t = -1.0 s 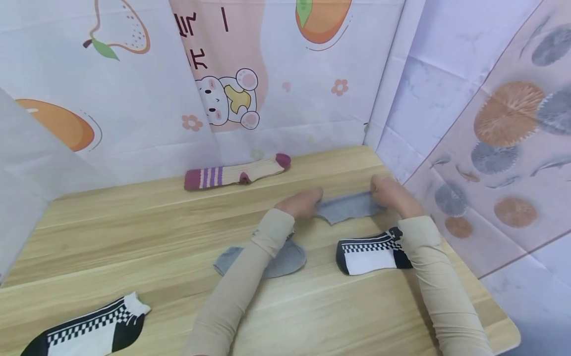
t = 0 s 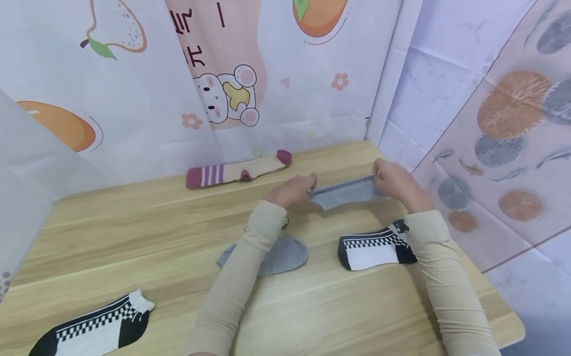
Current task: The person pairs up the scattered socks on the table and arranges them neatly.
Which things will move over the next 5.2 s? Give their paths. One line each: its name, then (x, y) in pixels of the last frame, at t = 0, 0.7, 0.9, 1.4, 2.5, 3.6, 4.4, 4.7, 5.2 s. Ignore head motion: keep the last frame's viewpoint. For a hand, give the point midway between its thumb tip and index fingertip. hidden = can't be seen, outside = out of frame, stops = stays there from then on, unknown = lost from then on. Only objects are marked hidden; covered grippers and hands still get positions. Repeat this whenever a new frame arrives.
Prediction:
gray ankle sock: (346, 194) (332, 199) (324, 201) (300, 217) (266, 254) (262, 252) (257, 215) (254, 202) (250, 186)
gray ankle sock: (270, 257) (270, 257) (270, 257) (270, 257) (270, 257) (260, 272) (256, 228) (254, 213) (250, 196)
left hand: (311, 194) (290, 199) (281, 203) (251, 223) (220, 253) (245, 283) (241, 236) (239, 219) (238, 197)
right hand: (376, 176) (364, 179) (357, 182) (331, 199) (291, 247) (270, 275) (265, 233) (260, 214) (255, 196)

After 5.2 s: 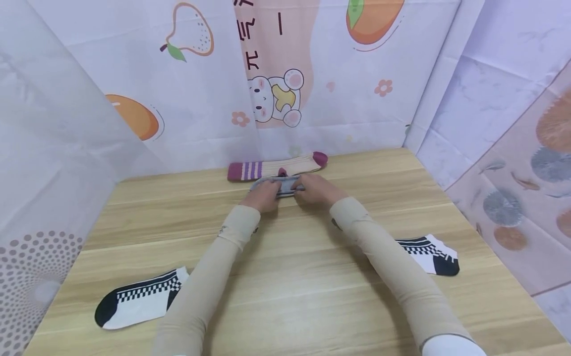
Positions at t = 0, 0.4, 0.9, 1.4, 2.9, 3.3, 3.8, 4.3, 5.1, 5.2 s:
black and white checkered sock: (144, 301) (144, 301) (144, 301) (144, 301) (139, 288) (146, 295) (147, 298) (156, 292) (198, 284) (203, 284)
left hand: (276, 193) (277, 198) (276, 216) (231, 230) (87, 296) (98, 304) (101, 306) (113, 301) (155, 293) (161, 291)
right hand: (293, 194) (296, 189) (282, 202) (224, 215) (151, 287) (155, 285) (157, 290) (175, 283) (223, 276) (229, 276)

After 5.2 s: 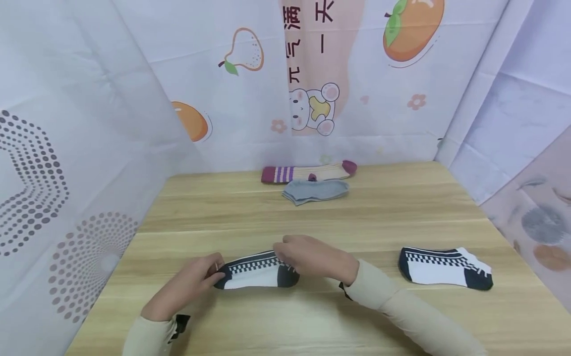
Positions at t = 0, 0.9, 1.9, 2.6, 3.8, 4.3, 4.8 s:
black and white checkered sock: (255, 272) (313, 253) (323, 262) stops
left hand: (219, 278) (270, 257) (289, 266) (295, 253) (379, 247) (411, 252) (410, 263)
right hand: (281, 263) (334, 250) (349, 259) (348, 249) (444, 242) (473, 250) (465, 255)

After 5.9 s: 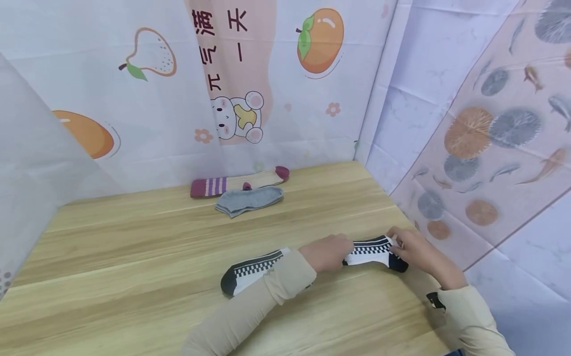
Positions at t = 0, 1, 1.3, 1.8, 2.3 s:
black and white checkered sock: (371, 252) (322, 249) (305, 249) (268, 257) (253, 264)
left hand: (343, 262) (293, 261) (275, 262) (234, 268) (217, 276)
right hand: (389, 245) (346, 239) (329, 239) (300, 248) (282, 252)

